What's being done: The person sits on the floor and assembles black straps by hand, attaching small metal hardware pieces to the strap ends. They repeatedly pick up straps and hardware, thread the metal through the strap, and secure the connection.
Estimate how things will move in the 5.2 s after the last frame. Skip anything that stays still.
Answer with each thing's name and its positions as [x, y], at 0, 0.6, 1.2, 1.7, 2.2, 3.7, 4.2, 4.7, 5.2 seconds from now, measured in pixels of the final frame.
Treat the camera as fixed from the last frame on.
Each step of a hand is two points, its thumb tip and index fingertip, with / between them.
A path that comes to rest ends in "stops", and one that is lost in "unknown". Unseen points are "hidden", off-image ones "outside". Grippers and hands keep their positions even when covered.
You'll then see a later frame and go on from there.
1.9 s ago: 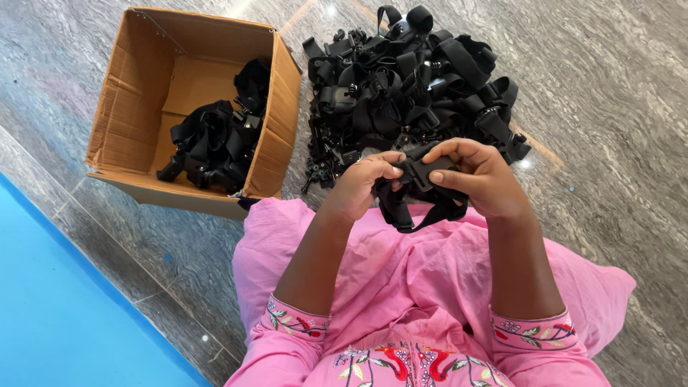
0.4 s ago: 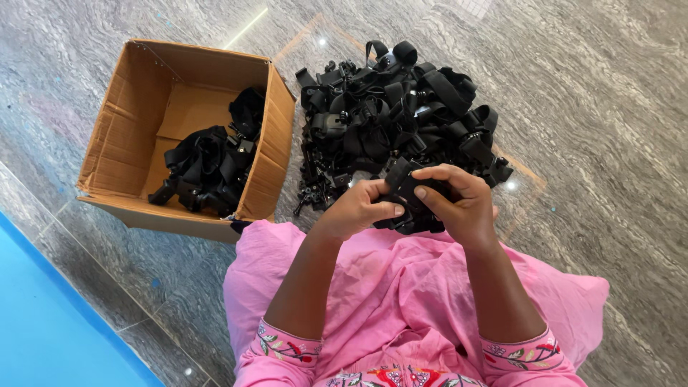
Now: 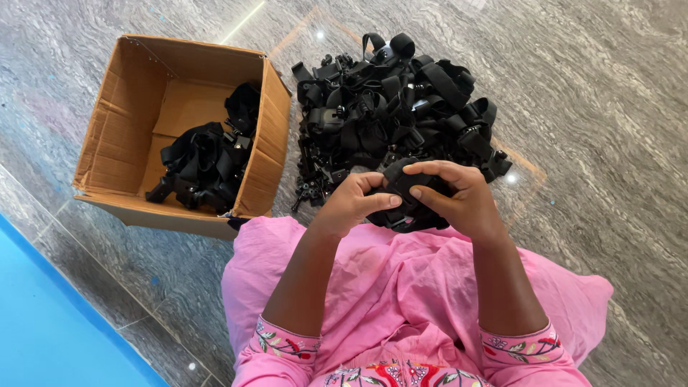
black head strap harness: [410, 197] [414, 190] [415, 201] [444, 190] [468, 182] [443, 217] [452, 215] [456, 205] [441, 205]
black phone clamp: hidden hidden hidden hidden hidden [357, 211] [361, 187] [360, 169] [367, 173]
left hand: [396, 201]/[399, 197] [390, 181]/[398, 183] [409, 196]/[399, 192] [395, 201]/[396, 158] [406, 206]/[405, 168] [367, 185]/[357, 179] [358, 196]/[350, 180] [363, 167]/[368, 166] [374, 185]/[357, 172]
right hand: [414, 192]/[410, 171] [422, 179]/[415, 163] [425, 197]/[423, 168] [479, 176]/[471, 172] [543, 190]/[538, 164] [453, 185]/[467, 167] [461, 174]/[471, 159] [463, 184]/[465, 158] [449, 185]/[446, 172]

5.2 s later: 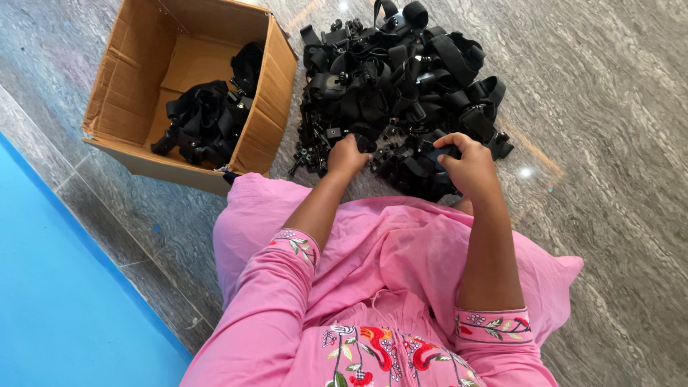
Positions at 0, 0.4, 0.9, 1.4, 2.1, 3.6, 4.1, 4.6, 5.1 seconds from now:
black head strap harness: [421, 169] [418, 165] [398, 174] [383, 183] stops
black phone clamp: [364, 144] [364, 145] [359, 147] [370, 149] [359, 147] [315, 134] hidden hidden hidden
left hand: [370, 157]/[354, 143] [361, 153]/[355, 141] [382, 159]/[370, 150] [376, 155]/[382, 137] [346, 128]/[370, 125] [328, 118]/[320, 106] [349, 147]/[346, 143] [349, 159]/[349, 159] [382, 166]/[381, 161]
right hand: [441, 159]/[439, 145] [444, 152]/[441, 139] [379, 173]/[382, 155] [393, 154]/[392, 151] [395, 154]/[394, 151] [427, 143]/[431, 130] [408, 150]/[410, 149] [409, 168]/[414, 163] [395, 169]/[392, 148]

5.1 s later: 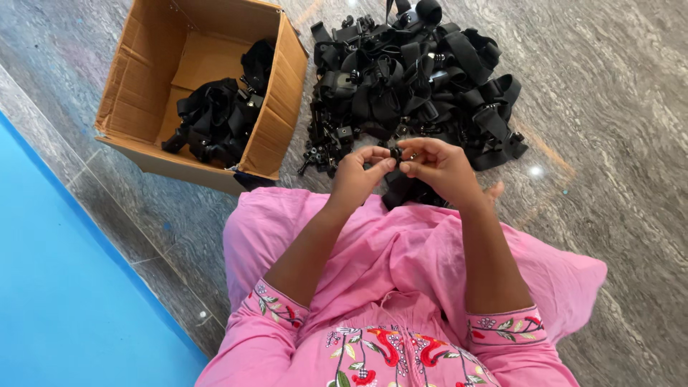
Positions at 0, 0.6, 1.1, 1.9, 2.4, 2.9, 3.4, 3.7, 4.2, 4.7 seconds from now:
left hand: [391, 162]/[390, 157] [398, 160]/[393, 143] [407, 170]/[396, 145] [388, 151]/[395, 150] [389, 153]/[395, 150] [389, 152]/[395, 147] [384, 148]/[390, 147] stops
right hand: [405, 166]/[402, 144] [413, 159]/[410, 148] [420, 162]/[413, 159] [400, 165]/[406, 146] [394, 169]/[402, 154] [402, 168]/[415, 154] [392, 167]/[403, 147] [396, 165]/[405, 149] [408, 162]/[406, 151] [403, 162]/[401, 159]

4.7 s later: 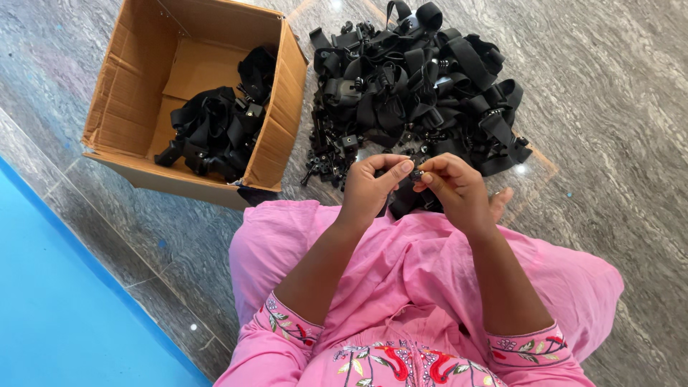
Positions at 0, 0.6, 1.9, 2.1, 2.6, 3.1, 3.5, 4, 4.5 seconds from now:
black phone clamp: [384, 202] hidden hidden hidden hidden hidden hidden hidden [380, 177]
small black screw mount adapter: [416, 174] [417, 161] hidden hidden hidden hidden hidden [428, 146] [414, 176]
left hand: [409, 164]/[411, 163] [413, 164]/[409, 157] [388, 166]/[392, 161] [388, 162]/[389, 157] [398, 158]/[393, 157] [409, 143]/[406, 138] [410, 145]/[400, 141] [431, 155]/[421, 144] [374, 149]/[367, 139]
right hand: [426, 175]/[422, 171] [421, 171]/[413, 163] [457, 150]/[461, 147] [456, 149]/[460, 148] [462, 148]/[467, 146] [456, 151]/[461, 150] [455, 154]/[460, 153] [435, 154]/[435, 138] [423, 172]/[419, 163]

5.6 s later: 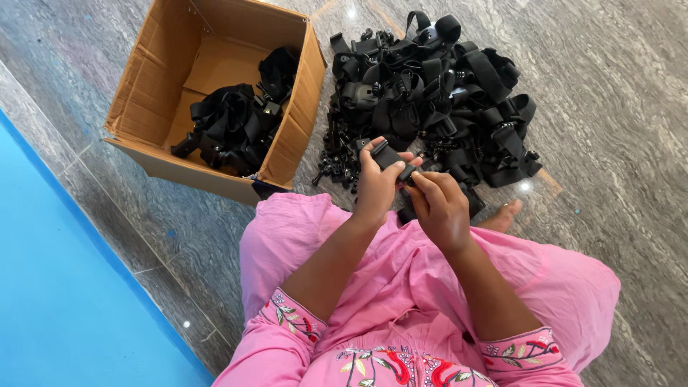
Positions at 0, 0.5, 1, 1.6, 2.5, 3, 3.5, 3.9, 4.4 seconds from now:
black phone clamp: [391, 160] [392, 160] [398, 157] [410, 160] [402, 156] [389, 150] [406, 160] [389, 153] [404, 162]
small black screw mount adapter: [414, 176] [420, 171] [423, 172] [428, 188] hidden hidden hidden [424, 170] [431, 175]
left hand: [399, 163]/[384, 138] [395, 158]/[394, 146] [404, 160]/[387, 135] [419, 171]/[400, 137] [406, 161]/[385, 138] [386, 149]/[378, 130] [399, 155]/[400, 150] [384, 148]/[379, 141] [399, 155]/[390, 148]
right hand: [410, 185]/[416, 173] [416, 182]/[425, 160] [420, 180]/[424, 169] [437, 186]/[439, 176] [441, 180]/[432, 168] [402, 207]/[398, 191] [395, 208]/[397, 206] [424, 181]/[428, 169] [423, 188]/[441, 172]

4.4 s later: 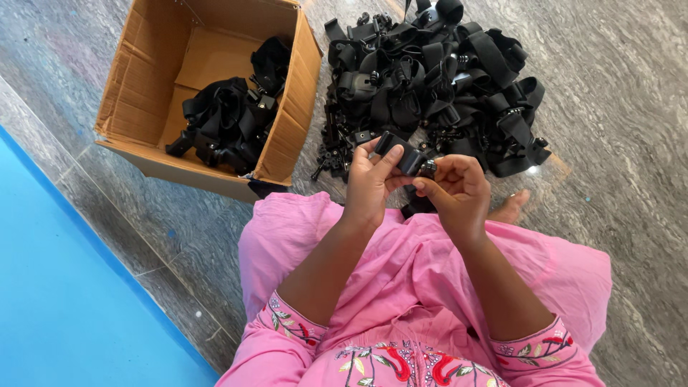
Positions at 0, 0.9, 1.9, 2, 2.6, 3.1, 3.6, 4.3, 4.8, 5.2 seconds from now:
black phone clamp: [400, 154] [397, 156] [418, 156] [418, 166] [415, 172] [409, 157] [399, 152] [396, 150] [404, 157] [402, 155]
small black screw mount adapter: [428, 167] [426, 164] [450, 155] [451, 157] [443, 166] [442, 159] [428, 171] [424, 169] [439, 162] [431, 157]
left hand: [394, 147]/[385, 140] [399, 154]/[379, 147] [403, 163]/[416, 135] [410, 173]/[419, 143] [414, 185]/[424, 167] [412, 163]/[405, 131] [411, 167]/[393, 129] [406, 159]/[393, 126] [412, 165]/[403, 137] [406, 159]/[404, 144]
right hand: [420, 180]/[438, 163] [426, 174]/[433, 170] [453, 164]/[457, 160] [456, 164]/[459, 159] [452, 170]/[454, 167] [444, 170]/[450, 162] [430, 182]/[437, 173] [427, 184]/[431, 156] [437, 173]/[444, 166] [432, 173]/[441, 161]

